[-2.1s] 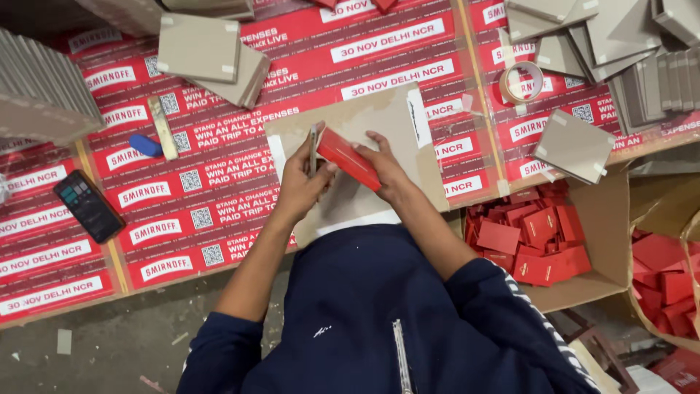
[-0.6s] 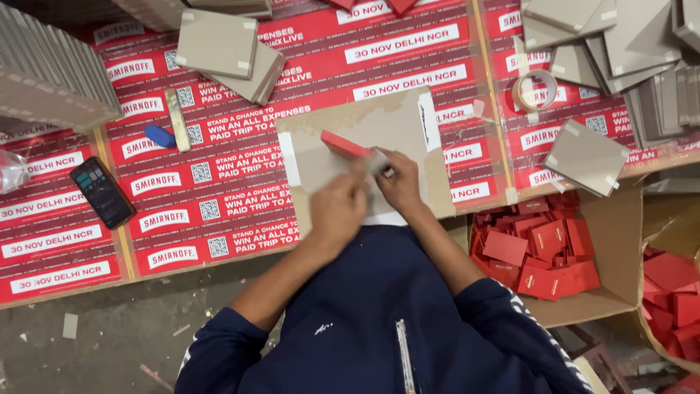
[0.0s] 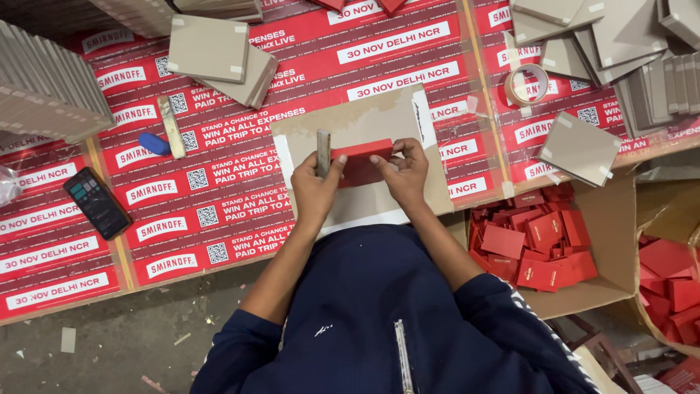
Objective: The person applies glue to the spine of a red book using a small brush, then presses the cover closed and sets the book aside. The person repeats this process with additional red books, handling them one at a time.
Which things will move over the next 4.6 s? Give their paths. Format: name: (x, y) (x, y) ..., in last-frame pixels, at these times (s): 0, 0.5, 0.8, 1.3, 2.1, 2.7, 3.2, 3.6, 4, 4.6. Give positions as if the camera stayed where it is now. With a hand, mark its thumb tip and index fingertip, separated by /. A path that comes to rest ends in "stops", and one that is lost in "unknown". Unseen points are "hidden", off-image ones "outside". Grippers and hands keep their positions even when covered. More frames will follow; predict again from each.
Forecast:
red book with gold lettering: (362, 162) (381, 189) (369, 168) (372, 172) (361, 163) (395, 158) (390, 162) (423, 193) (574, 267) hidden
red book with gold lettering: (392, 4) (392, 4) (392, 4) (392, 4) (392, 4) (392, 4) (392, 4) (392, 4) (392, 4) outside
flat cream and grey hand tool: (323, 153) (357, 160) (324, 148) (375, 132) (357, 202) (362, 161) (399, 128) (377, 119) (336, 156) (335, 176)
left hand: (344, 156)/(338, 162) (376, 174)/(370, 159) (335, 155)/(330, 158) (377, 139)/(389, 130) (373, 210)/(381, 202) (356, 170)/(367, 156) (404, 145)/(411, 139) (372, 106)/(375, 104) (334, 153)/(315, 129) (322, 186)/(327, 179)
right hand: (374, 156)/(394, 144) (383, 145)/(374, 146) (398, 152)/(410, 144) (426, 129)/(407, 132) (428, 119)/(407, 130) (404, 190)/(426, 178) (403, 191)/(430, 182) (456, 219)/(473, 213) (525, 280)/(528, 290) (393, 12)/outside

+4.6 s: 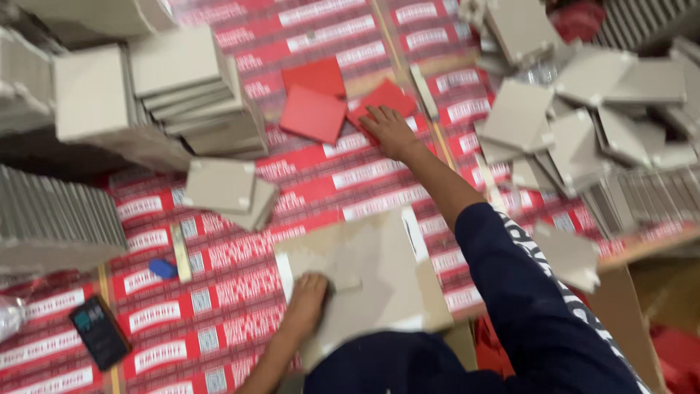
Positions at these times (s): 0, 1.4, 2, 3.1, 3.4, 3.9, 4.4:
red book with gold lettering: (382, 108) (384, 303) (388, 308) (382, 330) (383, 335) (393, 313) (379, 298)
flat cream and grey hand tool: (334, 285) (337, 231) (336, 314) (370, 239) (359, 233) (332, 238) (334, 259)
left hand: (321, 296)/(326, 288) (340, 236)/(346, 227) (354, 320)/(366, 311) (378, 249)/(368, 227) (368, 244)/(359, 221) (336, 254)/(341, 234) (345, 259)/(355, 242)
right hand: (378, 140)/(357, 112) (382, 243)/(387, 245) (381, 242)/(386, 245) (413, 244)/(370, 249) (417, 242)/(369, 251) (409, 234)/(389, 226) (387, 236)/(393, 231)

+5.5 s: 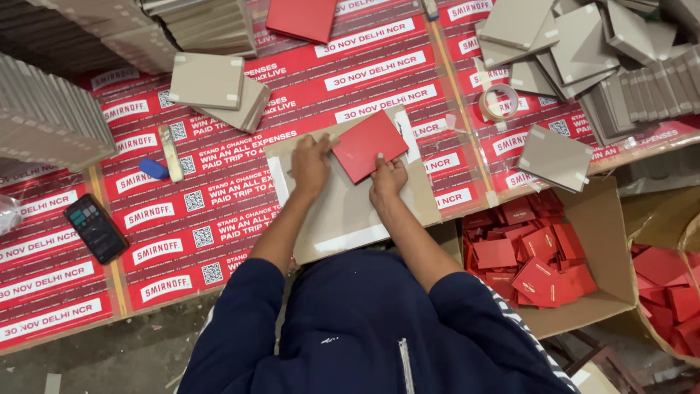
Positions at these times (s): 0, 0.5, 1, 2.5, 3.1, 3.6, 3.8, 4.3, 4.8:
red book with gold lettering: (369, 146) (368, 146) (346, 173) (346, 171) (356, 185) (360, 181) (371, 174) (376, 184) (357, 201)
flat cream and grey hand tool: (319, 146) (338, 192) (272, 169) (328, 212) (335, 142) (309, 213) (336, 203) (360, 222) (325, 172)
left hand: (323, 149)/(330, 133) (350, 195)/(359, 176) (274, 174)/(272, 160) (330, 218)/(339, 202) (349, 153)/(359, 147) (309, 218)/(320, 210) (331, 205)/(336, 192) (355, 222)/(363, 215) (335, 181)/(345, 175)
right hand: (379, 143)/(386, 142) (380, 145)/(387, 143) (348, 211)/(347, 197) (349, 217)/(347, 208) (373, 219)/(365, 212) (375, 201)/(382, 207) (386, 177)/(411, 189) (369, 192)/(373, 144) (355, 231)/(359, 174)

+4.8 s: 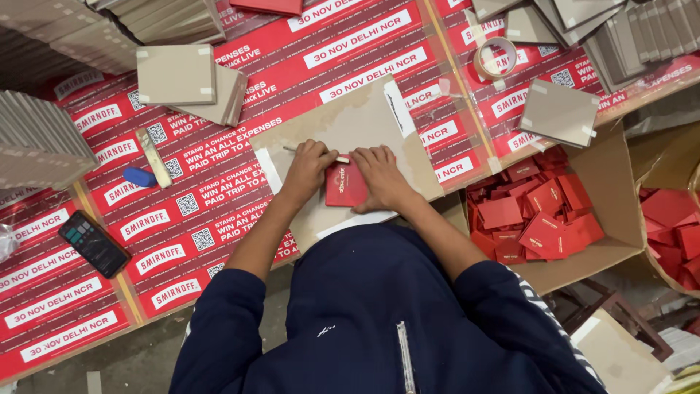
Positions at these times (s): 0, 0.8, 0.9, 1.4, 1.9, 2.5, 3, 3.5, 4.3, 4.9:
red book with gold lettering: (353, 181) (355, 179) (354, 177) (363, 151) (352, 148) (359, 179) (351, 172) (352, 151) (331, 145) (324, 142)
flat cream and grey hand tool: (317, 154) (315, 146) (313, 130) (320, 145) (331, 116) (310, 163) (320, 144) (323, 155) (287, 129) (329, 156)
left hand: (329, 162)/(338, 154) (324, 150)/(326, 146) (313, 135)/(322, 123) (324, 146)/(335, 138) (345, 129)/(351, 121) (313, 169)/(316, 153) (323, 146)/(324, 138) (331, 159)/(327, 149) (293, 146)/(294, 117) (322, 169)/(329, 142)
right hand: (355, 211)/(353, 152) (359, 209)/(354, 152) (361, 206)/(356, 152) (380, 144)/(378, 122) (360, 183)/(371, 120) (382, 201)/(354, 158) (377, 191)/(350, 156) (355, 159)/(368, 146) (341, 162)/(348, 166) (344, 165)/(344, 168)

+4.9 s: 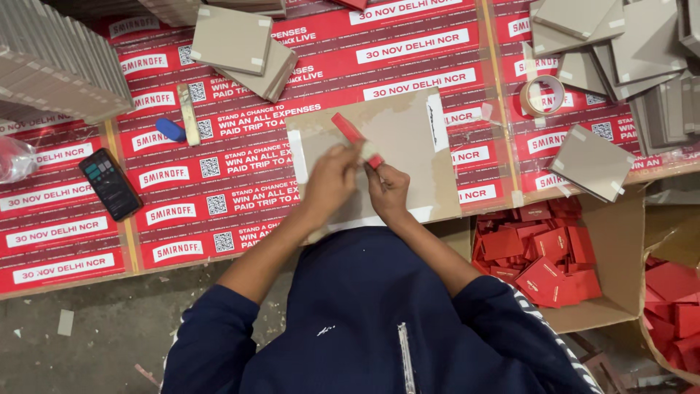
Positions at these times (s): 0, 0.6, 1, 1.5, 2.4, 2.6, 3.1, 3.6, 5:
red book with gold lettering: (357, 140) (360, 137) (364, 149) (356, 144) (360, 146) (365, 155) (359, 161) (375, 172) (372, 172)
flat cream and grey hand tool: (361, 154) (383, 175) (362, 152) (388, 168) (397, 176) (329, 132) (354, 160) (367, 160) (395, 191)
left hand: (351, 166)/(364, 141) (374, 190)/(390, 165) (374, 157)/(364, 136) (388, 170)/(391, 144) (392, 185)/(402, 160) (331, 140)/(328, 118) (362, 156)/(363, 147) (376, 160)/(369, 141) (404, 187)/(401, 173)
right hand: (370, 167)/(370, 169) (383, 152)/(378, 151) (416, 147)/(392, 150) (384, 168)/(390, 161) (382, 171)/(385, 160) (377, 169)/(383, 159) (378, 182)/(377, 166) (378, 181)/(377, 164) (394, 201)/(393, 173)

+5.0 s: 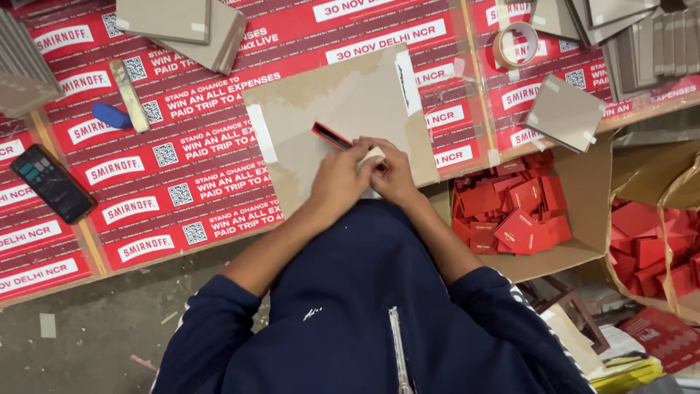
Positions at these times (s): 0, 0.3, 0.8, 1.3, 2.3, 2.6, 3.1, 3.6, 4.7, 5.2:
red book with gold lettering: (342, 141) (356, 144) (535, 207) hidden hidden hidden hidden hidden hidden hidden
red book: hidden hidden outside outside (354, 63) (342, 66) (359, 122) (349, 129) (355, 125) (358, 130)
flat cream and grey hand tool: (367, 160) (281, 105) (295, 140) (292, 120) (279, 130) (307, 81) (307, 110) (368, 148) (386, 162) (368, 143)
left hand: (376, 155)/(373, 140) (288, 96)/(278, 82) (301, 136)/(300, 131) (300, 127)/(299, 110) (291, 127)/(287, 112) (309, 80)/(305, 72) (313, 117)/(307, 89) (368, 166)/(379, 132) (374, 179)/(391, 156) (382, 146)/(368, 125)
right hand: (368, 169)/(365, 140) (368, 155)/(372, 137) (511, 229)/(522, 235) (334, 63)/(350, 22) (376, 80)/(397, 62) (347, 85)/(357, 65) (371, 139)/(373, 129) (361, 152)/(363, 144) (365, 143)/(372, 149) (385, 166)/(413, 135)

